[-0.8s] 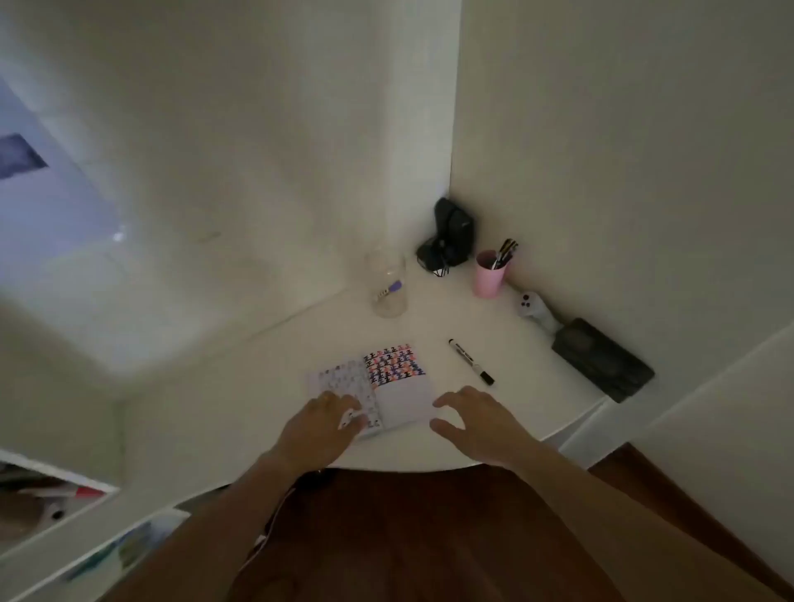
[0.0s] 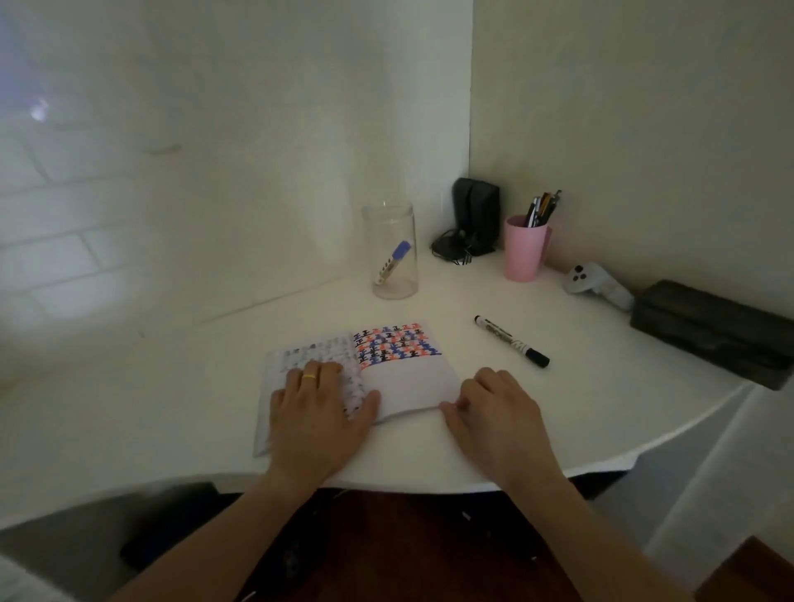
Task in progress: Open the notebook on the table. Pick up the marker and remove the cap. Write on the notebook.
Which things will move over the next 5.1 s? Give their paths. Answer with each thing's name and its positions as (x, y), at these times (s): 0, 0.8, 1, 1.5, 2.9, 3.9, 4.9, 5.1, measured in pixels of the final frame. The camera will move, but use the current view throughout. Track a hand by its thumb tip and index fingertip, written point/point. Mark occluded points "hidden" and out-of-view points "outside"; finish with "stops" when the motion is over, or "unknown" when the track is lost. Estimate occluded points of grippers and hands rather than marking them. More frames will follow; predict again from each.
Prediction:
black whiteboard marker: (511, 340) (493, 329) (463, 321) (384, 304) (425, 298) (417, 348) (419, 347) (423, 345)
black marker cap: (537, 357) (446, 345) (424, 342) (367, 335) (352, 336) (357, 352) stops
left hand: (371, 396)/(340, 384) (370, 395)/(327, 359) (370, 394)/(331, 361) (348, 291)/(355, 315) (357, 339)/(361, 338) (358, 357)/(368, 351) stops
right hand: (449, 408)/(467, 415) (497, 350)/(503, 327) (468, 331)/(464, 314) (366, 304)/(371, 312) (397, 301)/(388, 303) (381, 357)/(378, 359) (383, 357)/(380, 360) (388, 354)/(386, 358)

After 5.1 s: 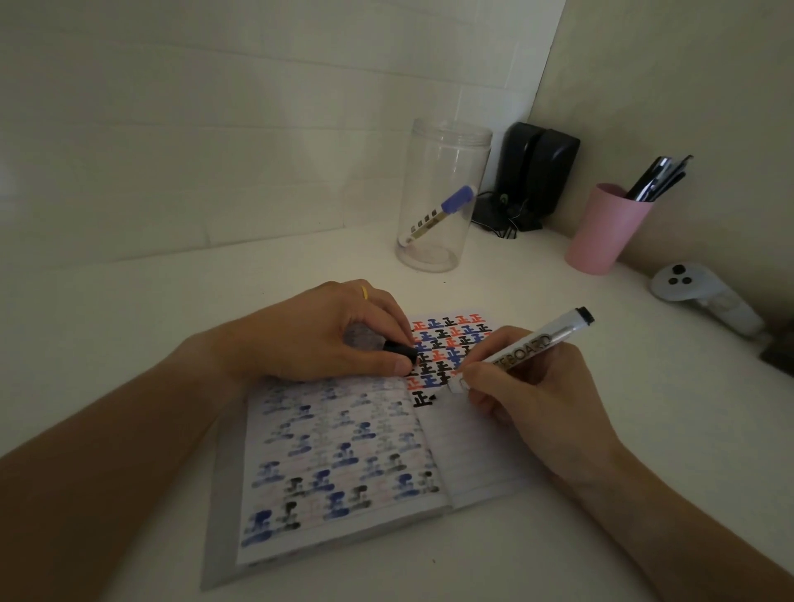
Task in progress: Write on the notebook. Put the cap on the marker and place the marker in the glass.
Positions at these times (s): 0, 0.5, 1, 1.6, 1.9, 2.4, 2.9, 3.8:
black whiteboard marker: (514, 356) (514, 273) (500, 270) (479, 283) (479, 294) (438, 296) (463, 280) (458, 149)
black marker cap: (401, 351) (401, 286) (390, 277) (405, 290) (407, 298) (380, 275) (459, 215) hidden
left hand: (409, 366)/(420, 354) (394, 278)/(389, 322) (403, 286)/(399, 288) (417, 286)/(411, 304) (405, 275)/(385, 324) (394, 248)/(364, 301) (360, 245)/(368, 253) (369, 260)/(368, 254)
right hand: (467, 367)/(468, 375) (497, 261)/(487, 249) (491, 273)/(475, 265) (484, 276)/(459, 274) (477, 294)/(454, 284) (461, 297)/(431, 282) (463, 286)/(467, 197) (470, 116)/(466, 120)

